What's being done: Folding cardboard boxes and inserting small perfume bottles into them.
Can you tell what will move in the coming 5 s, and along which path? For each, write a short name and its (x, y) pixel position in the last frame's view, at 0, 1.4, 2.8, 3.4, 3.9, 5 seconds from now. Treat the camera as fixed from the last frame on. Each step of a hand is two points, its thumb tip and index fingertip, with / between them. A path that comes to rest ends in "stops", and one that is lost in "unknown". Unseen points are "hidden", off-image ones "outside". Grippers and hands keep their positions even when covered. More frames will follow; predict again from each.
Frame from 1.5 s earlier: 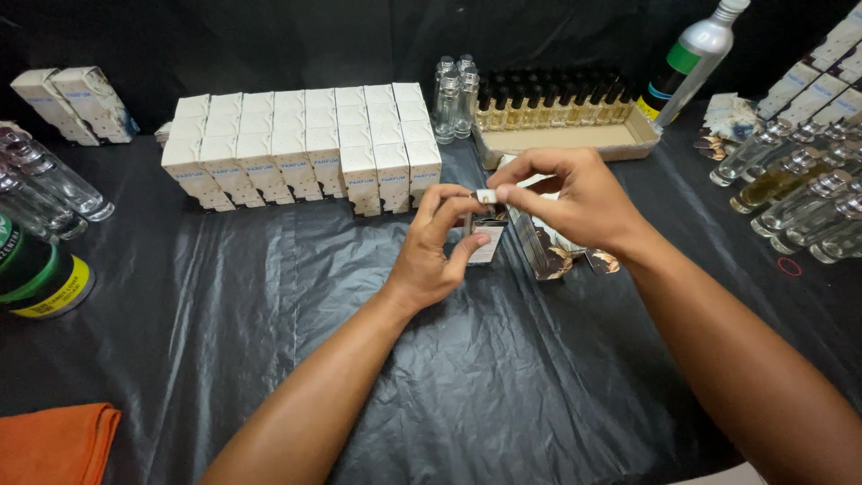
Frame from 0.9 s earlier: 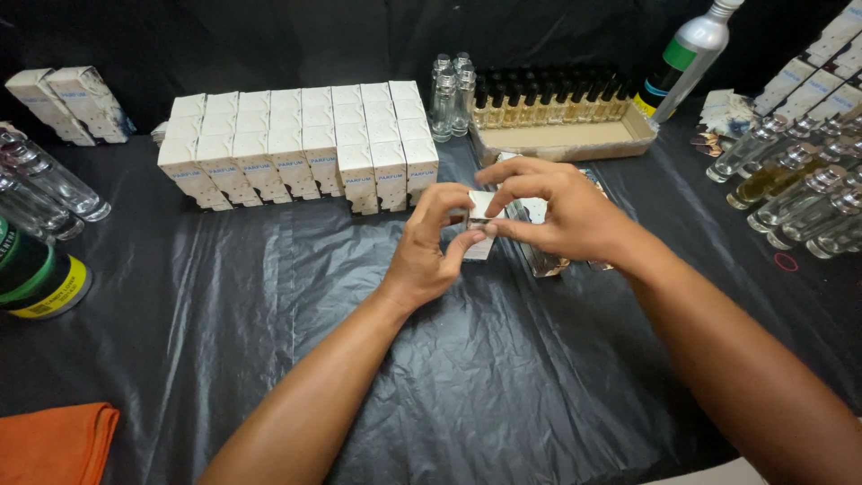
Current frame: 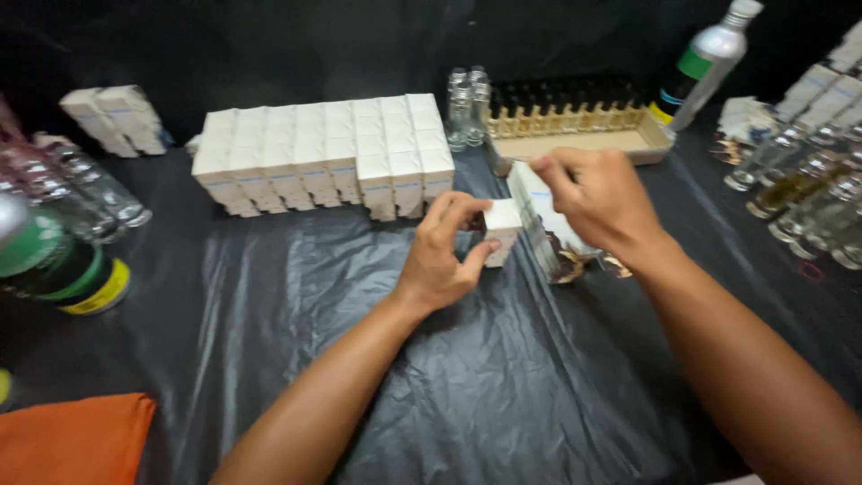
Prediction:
white printed perfume box: (500, 230) (339, 194) stops
white printed perfume box: hidden (600, 219) (604, 219) (628, 206) (529, 163) (437, 136)
left hand: (497, 241)/(489, 207) (341, 207)/(320, 167) (528, 215)/(511, 223) (527, 219)/(508, 224) (565, 186)/(496, 144) (437, 155)/(417, 173)
right hand: (529, 158)/(551, 196) (432, 204)/(438, 187) (597, 234)/(617, 221) (641, 208)/(654, 196) (540, 200)/(519, 125) (457, 178)/(480, 165)

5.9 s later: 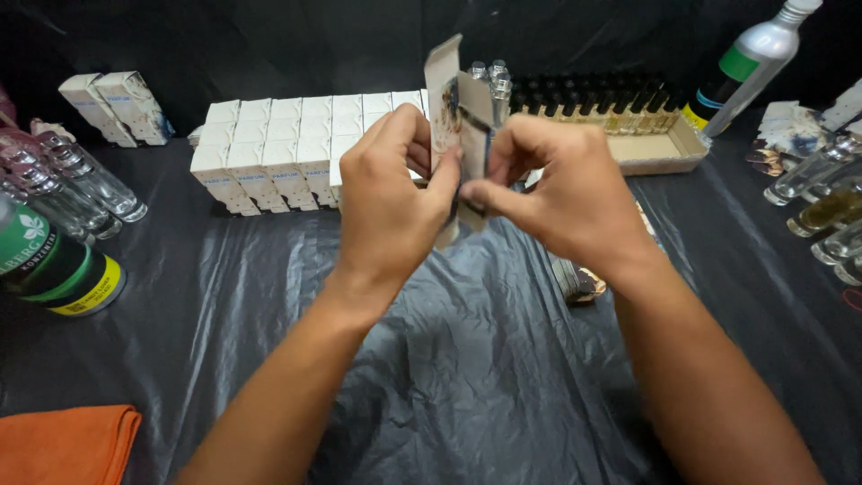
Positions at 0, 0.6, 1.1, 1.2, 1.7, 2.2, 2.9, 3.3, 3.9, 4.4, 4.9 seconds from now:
white printed perfume box: (459, 139) (466, 133) (471, 167) (484, 177) (504, 207) (507, 211) (504, 211) (507, 214) (501, 218) (450, 142) (501, 219)
left hand: (452, 150)/(427, 165) (473, 156)/(441, 104) (481, 192)/(478, 129) (491, 208)/(493, 145) (506, 240)/(517, 182) (502, 243)/(515, 188) (501, 241)/(511, 194) (502, 247)/(509, 200) (497, 248)/(503, 215) (447, 154)/(391, 109) (494, 250)/(498, 178)
right hand: (464, 192)/(498, 186) (491, 175)/(513, 157) (564, 76)/(541, 89) (588, 57)/(541, 74) (514, 127)/(525, 130) (517, 130)/(522, 132) (529, 145)/(518, 132) (518, 143)/(518, 140) (525, 166)/(519, 146) (478, 202)/(483, 151) (512, 232)/(501, 147)

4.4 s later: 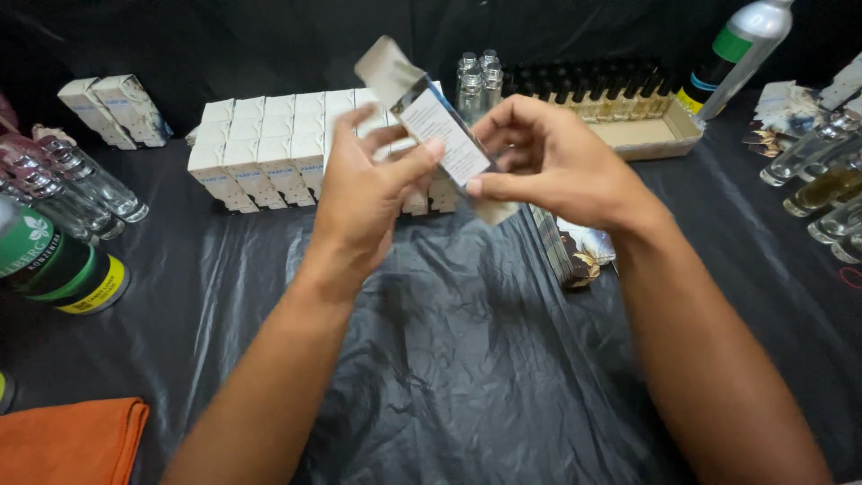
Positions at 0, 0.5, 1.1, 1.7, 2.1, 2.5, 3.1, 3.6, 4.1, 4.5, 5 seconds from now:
white printed perfume box: (439, 135) (492, 210) (488, 213) (490, 219) (491, 218) (494, 219) (494, 218) (493, 220) (486, 185) (494, 196) (491, 202)
left hand: (435, 146)/(381, 103) (485, 241)/(489, 169) (503, 246)/(504, 202) (507, 250)/(502, 198) (508, 251)/(504, 198) (512, 254)/(501, 207) (511, 255)/(504, 206) (509, 254)/(499, 214) (506, 207)/(460, 110) (517, 226)/(482, 125) (513, 222)/(500, 159)
right hand: (468, 194)/(473, 143) (503, 222)/(490, 138) (517, 108)/(507, 131) (524, 149)/(505, 128) (519, 148)/(505, 132) (498, 142)/(506, 139) (498, 147)/(508, 141) (518, 155)/(508, 134) (521, 137)/(520, 105) (519, 125)/(520, 99) (537, 141)/(520, 81)

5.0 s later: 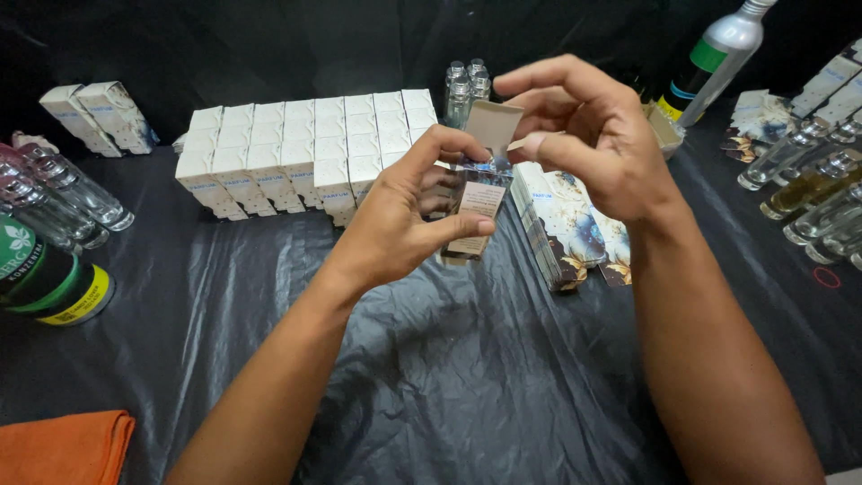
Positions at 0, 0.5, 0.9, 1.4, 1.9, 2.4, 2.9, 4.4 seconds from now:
white printed perfume box: (475, 206) (468, 203) (467, 204) (485, 188) (485, 224) (490, 232) (496, 238) (474, 241)
small black-capped perfume bottle: hidden hidden hidden hidden hidden (649, 108) (655, 116) (485, 215)
left hand: (498, 225)/(484, 164) (491, 218)/(443, 150) (489, 213)/(466, 150) (467, 191)/(429, 132) (481, 254)/(476, 215) (495, 269)/(471, 203) (500, 265)/(487, 212) (481, 263)/(464, 222)
right hand: (519, 146)/(502, 89) (496, 151)/(497, 145) (498, 171)/(496, 161) (494, 203)/(497, 128) (535, 84)/(555, 71) (664, 83)/(659, 72) (662, 105)/(655, 86) (488, 211)/(471, 204)

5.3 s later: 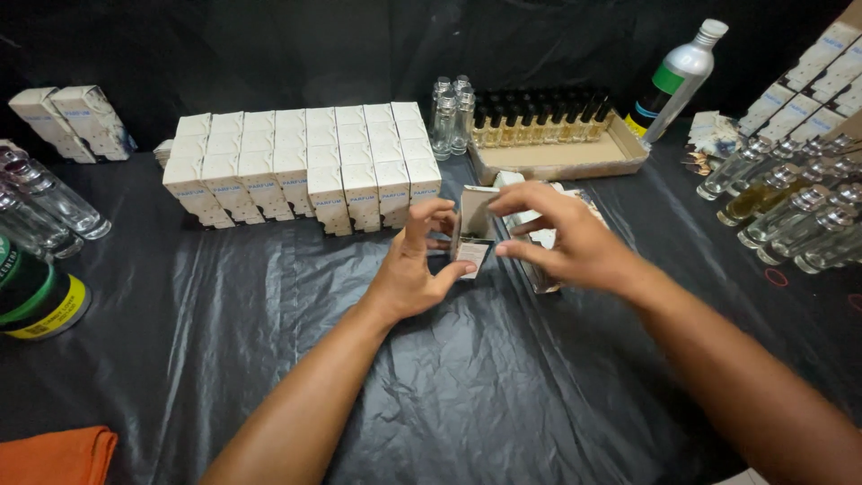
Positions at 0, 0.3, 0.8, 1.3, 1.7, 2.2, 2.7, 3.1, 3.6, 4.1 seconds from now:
white printed perfume box: (470, 245) (472, 248) (470, 245) (468, 244) (473, 237) (471, 242) (316, 232) (279, 209) (285, 209) (288, 208)
left hand: (472, 260)/(451, 204) (475, 262)/(471, 215) (471, 250)/(465, 224) (471, 250)/(458, 221) (451, 243)/(457, 226) (470, 250)/(461, 219) (321, 241)/(298, 206) (284, 213)/(266, 181) (304, 221)/(279, 183) (313, 225)/(269, 178)
right hand: (499, 248)/(495, 212) (493, 244)/(481, 225) (482, 215)/(481, 209) (474, 239)/(482, 233) (467, 238)/(477, 214) (479, 181)/(500, 212) (461, 218)/(461, 170) (428, 213)/(438, 157) (421, 211)/(429, 186) (423, 212)/(431, 187)

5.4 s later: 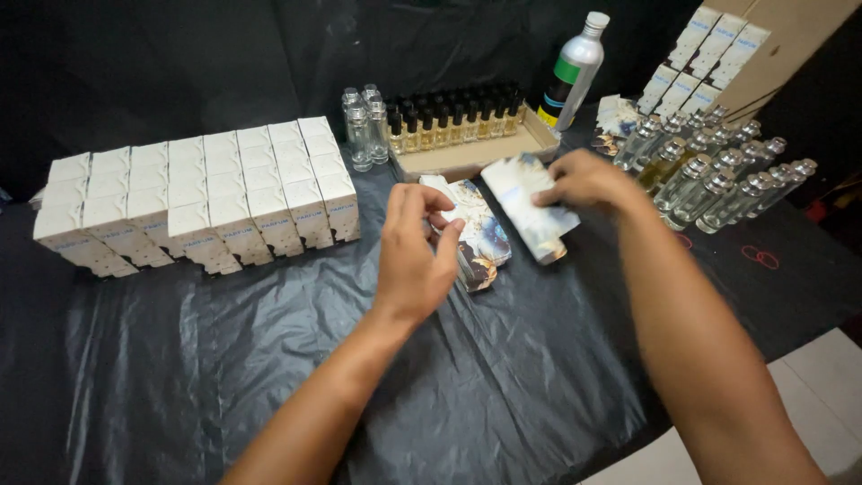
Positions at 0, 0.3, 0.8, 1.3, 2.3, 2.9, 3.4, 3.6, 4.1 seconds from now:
white printed perfume box: (531, 205) (479, 135) (387, 157) (373, 143) (348, 143) (350, 145) (358, 162) (374, 175) (402, 193)
left hand: (457, 218)/(448, 210) (478, 194)/(431, 165) (423, 174)/(412, 149) (390, 162)/(399, 149) (356, 152)/(348, 155) (337, 153)/(330, 121) (381, 175)/(377, 132) (389, 197)/(402, 150) (413, 218)/(418, 172)
right hand: (535, 202)/(547, 192) (487, 183)/(490, 135) (425, 233)/(425, 119) (407, 163)/(441, 89) (377, 160)/(415, 162) (397, 177)/(374, 142) (416, 176)/(397, 148) (470, 64)/(426, 94) (420, 132)/(421, 135)

